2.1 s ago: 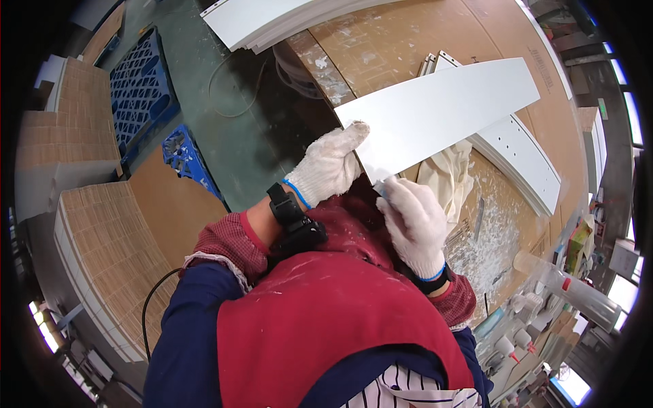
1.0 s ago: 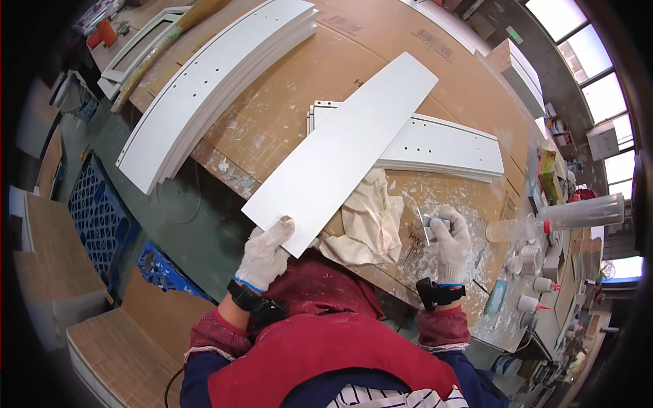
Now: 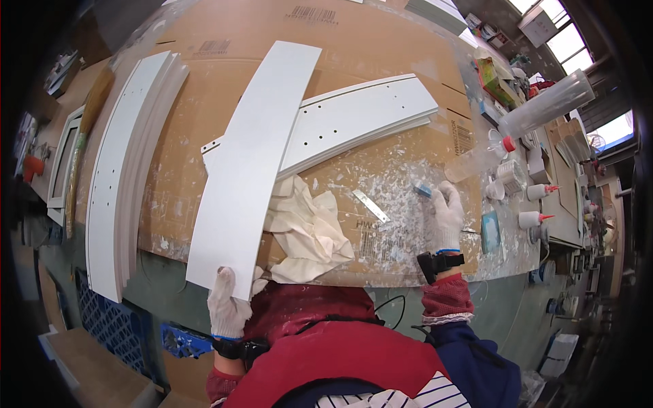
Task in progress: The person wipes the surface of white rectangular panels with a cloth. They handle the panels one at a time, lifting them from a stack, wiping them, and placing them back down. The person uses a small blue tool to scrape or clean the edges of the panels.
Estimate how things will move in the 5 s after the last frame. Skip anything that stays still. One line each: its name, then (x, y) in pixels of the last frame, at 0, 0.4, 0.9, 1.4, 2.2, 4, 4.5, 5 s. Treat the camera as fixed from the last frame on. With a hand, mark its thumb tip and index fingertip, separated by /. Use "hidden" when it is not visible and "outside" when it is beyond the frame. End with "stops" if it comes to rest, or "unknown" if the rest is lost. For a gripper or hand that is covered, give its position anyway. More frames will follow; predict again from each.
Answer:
white rectangular panel: (250, 158) (240, 170) (241, 170) (222, 171) (204, 169) (191, 163) (234, 168) (255, 177)
small blue scraper tool: (422, 190) (418, 200) (420, 203) (417, 201) (506, 192) (498, 226) (461, 201) (333, 58)
left hand: (221, 267)/(233, 261) (211, 287)/(223, 278) (215, 305)/(225, 297) (204, 303)/(214, 296) (193, 304)/(205, 297) (179, 296)/(180, 290) (208, 305)/(212, 296) (218, 315)/(229, 306)
right hand: (435, 192)/(439, 186) (435, 197)/(444, 190) (427, 200)/(438, 190) (418, 207)/(423, 196) (507, 192)/(515, 186) (497, 226)/(504, 220) (472, 200)/(470, 196) (335, 57)/(343, 57)

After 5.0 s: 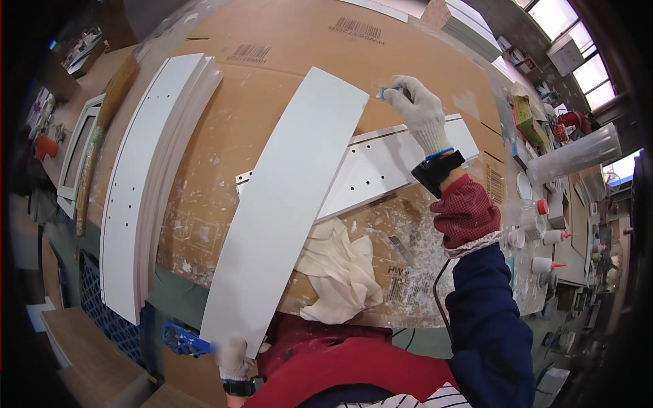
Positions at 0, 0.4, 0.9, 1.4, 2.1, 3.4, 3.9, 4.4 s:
white rectangular panel: (286, 204) (291, 202) (291, 202) (291, 203) (289, 203) (291, 203) (296, 205) (300, 206)
small blue scraper tool: (386, 93) (376, 89) (379, 89) (381, 87) (378, 87) (380, 90) (342, 62) (326, 55)
right hand: (389, 93)/(396, 92) (377, 90)/(383, 81) (382, 92)/(386, 80) (385, 90)/(389, 78) (380, 91)/(384, 77) (385, 94)/(387, 81) (344, 65)/(349, 50) (327, 56)/(331, 42)

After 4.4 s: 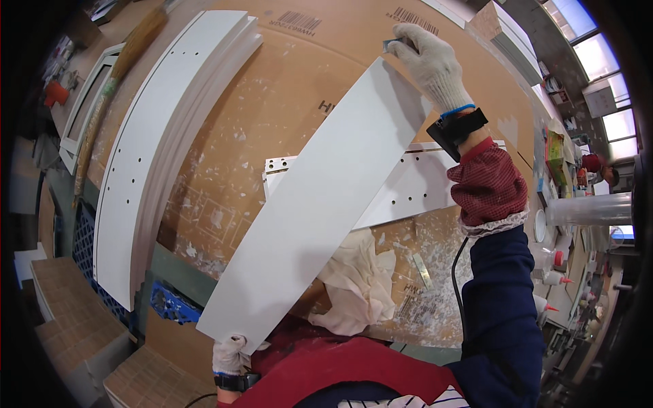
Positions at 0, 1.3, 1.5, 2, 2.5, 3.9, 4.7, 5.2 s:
white rectangular panel: (322, 199) (323, 180) (328, 165) (335, 149) (335, 151) (349, 192) (146, 125) (138, 141)
small blue scraper tool: (390, 45) (342, 306) (329, 336) (316, 341) (353, 317) (385, 273) (382, 286) (438, 273)
left hand: (241, 338)/(241, 323) (248, 316)/(264, 299) (261, 307)/(277, 286) (296, 297)/(295, 278) (297, 308)/(298, 287) (275, 324)/(287, 307) (102, 295)/(108, 279) (101, 303)/(123, 322)
right hand: (392, 46)/(398, 32) (354, 305)/(351, 283) (332, 342)/(331, 324) (323, 342)/(326, 338) (358, 313)/(358, 306) (372, 252)/(375, 275) (379, 259)/(359, 268) (449, 274)/(425, 233)

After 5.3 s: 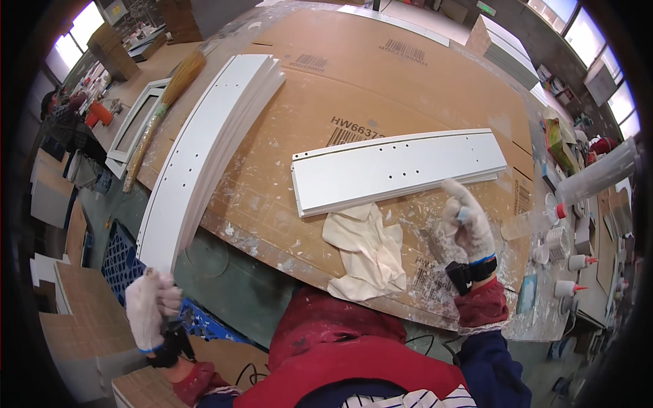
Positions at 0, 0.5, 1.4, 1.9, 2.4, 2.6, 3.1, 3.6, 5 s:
white rectangular panel: (403, 166) (408, 167) (378, 205) (337, 230) (332, 234) (331, 238) (331, 238) (334, 230) (361, 221)
small blue scraper tool: (462, 216) hidden hidden (268, 221) (262, 217) (262, 224) (262, 216) (287, 179) (308, 285)
left hand: (155, 270)/(173, 288) (306, 186)/(290, 173) (309, 251)/(317, 245) (317, 259)/(329, 254) (320, 259)/(331, 255) (320, 260)/(331, 255) (320, 261)/(330, 255) (276, 247)/(312, 235) (314, 231)/(333, 245)
right hand: (462, 206)/(447, 186) (526, 151)/(518, 155) (479, 136)/(479, 136) (273, 224)/(261, 209) (268, 223)/(256, 209) (268, 227)/(256, 214) (267, 221)/(257, 206) (289, 171)/(291, 158) (314, 294)/(305, 274)

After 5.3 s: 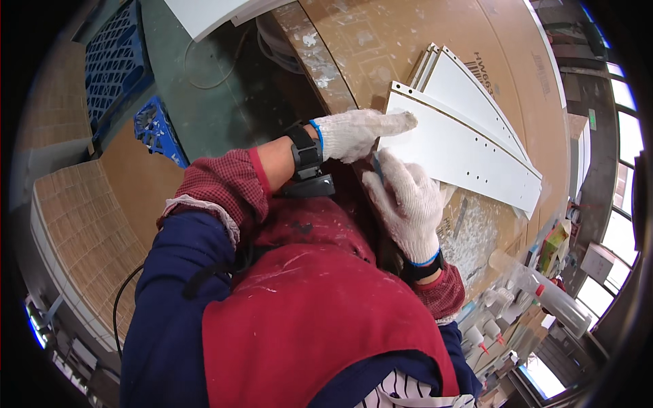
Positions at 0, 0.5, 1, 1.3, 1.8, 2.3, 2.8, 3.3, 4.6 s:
white rectangular panel: (467, 156) (469, 156) (444, 147) (408, 131) (396, 130) (389, 129) (399, 130) (401, 128) (404, 140)
small blue scraper tool: (375, 163) (375, 161) (434, 201) (466, 213) (512, 200) (514, 202) (483, 219) (487, 233) (487, 233)
flat metal blade: (461, 214) (461, 214) (461, 214) (461, 214) (461, 214) (461, 214) (461, 214) (459, 208) (527, 149)
left hand: (415, 117)/(404, 146) (408, 120)/(404, 142) (349, 110)/(357, 120) (265, 103)/(273, 109) (246, 104)/(250, 107) (243, 103)/(244, 104) (249, 95)/(256, 105) (246, 110)/(253, 112) (244, 125)/(249, 127)
right hand: (372, 181)/(384, 154) (371, 179)/(382, 152) (439, 205)/(445, 189) (474, 219)/(477, 207) (516, 205)/(518, 204) (515, 202)/(517, 203) (499, 223)/(503, 222) (447, 222)/(454, 220) (522, 156)/(523, 154)

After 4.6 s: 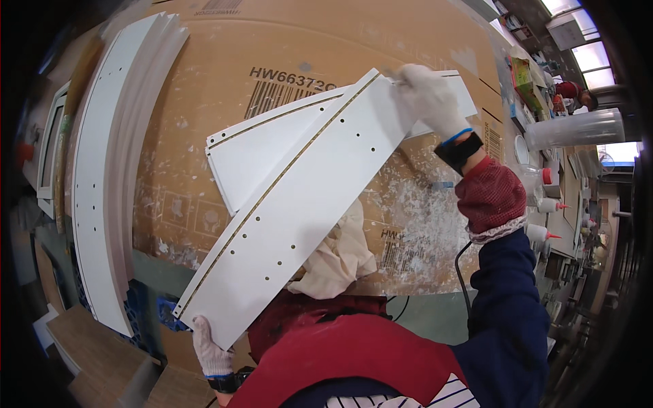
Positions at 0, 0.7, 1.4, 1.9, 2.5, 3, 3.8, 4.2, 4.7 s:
white rectangular panel: (301, 194) (285, 224) (269, 234) (267, 249) (251, 263) (278, 254) (260, 194) (266, 185) (278, 187)
flat metal blade: (390, 75) (358, 68) (304, 196) (263, 309) (367, 156) (367, 185) (233, 310) (231, 205) (308, 28)
left hand: (199, 321)/(206, 309) (206, 314)/(212, 299) (183, 317)/(209, 293) (196, 315)/(212, 291) (214, 299)/(203, 287) (236, 335)/(219, 315) (222, 316)/(218, 295) (234, 321)/(224, 299) (235, 328)/(225, 306)
right hand: (394, 87)/(394, 82) (366, 77)/(373, 74) (243, 291)/(226, 282) (289, 313)/(277, 308) (378, 167)/(370, 166) (373, 201)/(363, 197) (257, 309)/(250, 303) (258, 211)/(254, 204) (327, 35)/(322, 32)

